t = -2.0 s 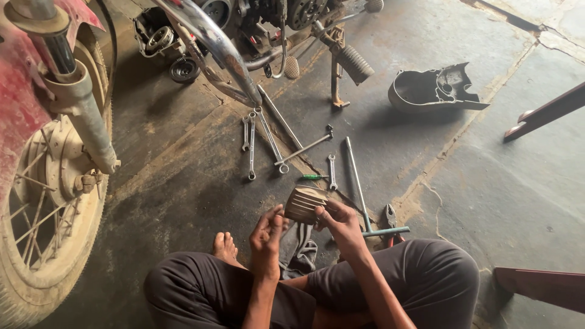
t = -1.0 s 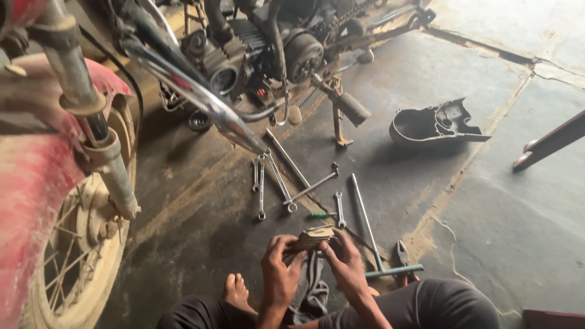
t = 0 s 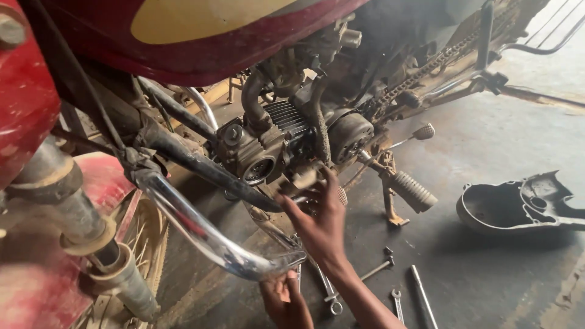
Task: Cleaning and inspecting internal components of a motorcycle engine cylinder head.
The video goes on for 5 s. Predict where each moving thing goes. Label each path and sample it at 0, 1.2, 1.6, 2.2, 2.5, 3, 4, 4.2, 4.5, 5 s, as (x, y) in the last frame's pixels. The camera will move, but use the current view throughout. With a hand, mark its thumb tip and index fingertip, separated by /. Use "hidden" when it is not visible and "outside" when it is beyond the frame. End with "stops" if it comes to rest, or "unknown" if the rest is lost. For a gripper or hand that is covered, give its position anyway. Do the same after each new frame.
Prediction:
finned metal cylinder head cover: (303, 178) (267, 163) (273, 163) (279, 161) (278, 160) (276, 159) (287, 169) (284, 168) stops
right hand: (280, 198)/(318, 162) (275, 169)/(291, 160) (287, 166)/(292, 168) (293, 162)/(295, 167) (295, 162)/(296, 163) (296, 162)/(294, 162) (290, 169)/(303, 172) (289, 170)/(301, 171) (287, 169)/(297, 174) (292, 166)/(291, 175)

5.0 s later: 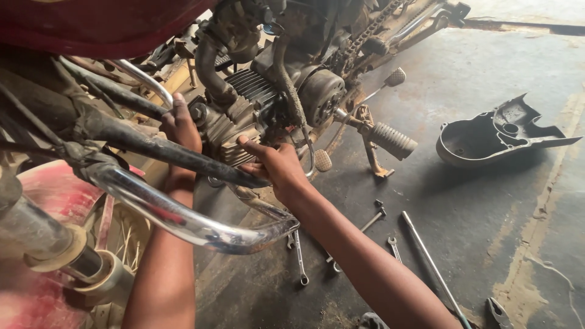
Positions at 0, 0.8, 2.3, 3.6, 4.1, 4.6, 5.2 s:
finned metal cylinder head cover: (237, 143) (237, 143) (211, 151) (202, 152) (205, 150) (179, 151) (197, 130)
left hand: (175, 93)/(192, 117) (171, 95)/(185, 100) unknown
right hand: (245, 139)/(250, 149) (239, 140)/(255, 146) (240, 182)/(243, 155) (237, 173)/(239, 150) (238, 176)/(238, 145) (233, 178)/(231, 142) (178, 168)/(199, 146)

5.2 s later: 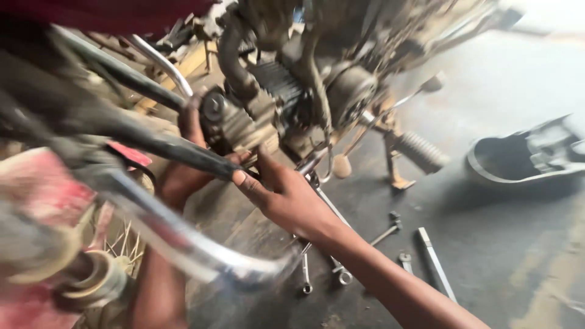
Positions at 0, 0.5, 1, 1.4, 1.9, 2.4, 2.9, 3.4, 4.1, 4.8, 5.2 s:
finned metal cylinder head cover: (255, 142) (301, 123) (291, 163) (302, 175) (312, 175) (310, 174) (310, 171) (310, 174) (322, 171) stops
left hand: (248, 156)/(199, 89) (229, 106)/(196, 91) (257, 88)/(250, 122) (280, 111)/(267, 124) (270, 111)/(265, 128) (290, 116)/(282, 114) (278, 116)/(278, 108) (288, 104)/(279, 119) (293, 110)/(290, 96) (296, 106)/(283, 108) (293, 104)/(282, 115)
right hand: (235, 178)/(252, 156) (288, 173)/(297, 148) (275, 217)/(284, 189) (268, 230)/(293, 200) (271, 228)/(293, 193) (286, 224)/(296, 193) (293, 221)/(303, 199) stops

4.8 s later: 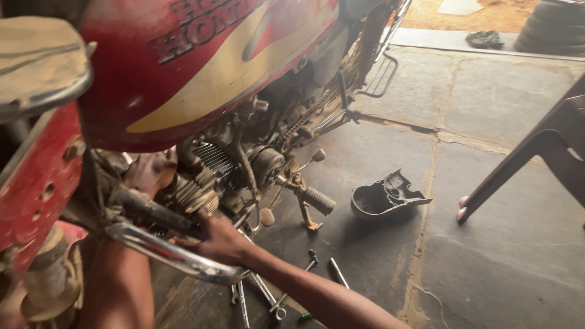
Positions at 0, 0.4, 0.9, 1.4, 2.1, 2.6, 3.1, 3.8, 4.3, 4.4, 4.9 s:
right hand: (175, 246)/(196, 229) (179, 248)/(192, 226) (180, 246)/(188, 220) (173, 246)/(191, 224) (176, 244)/(191, 222) (173, 243)/(193, 229) (174, 243)/(192, 230) (183, 246)/(196, 231) (182, 243)/(197, 226) (181, 243)/(197, 228) (187, 242)/(197, 224)

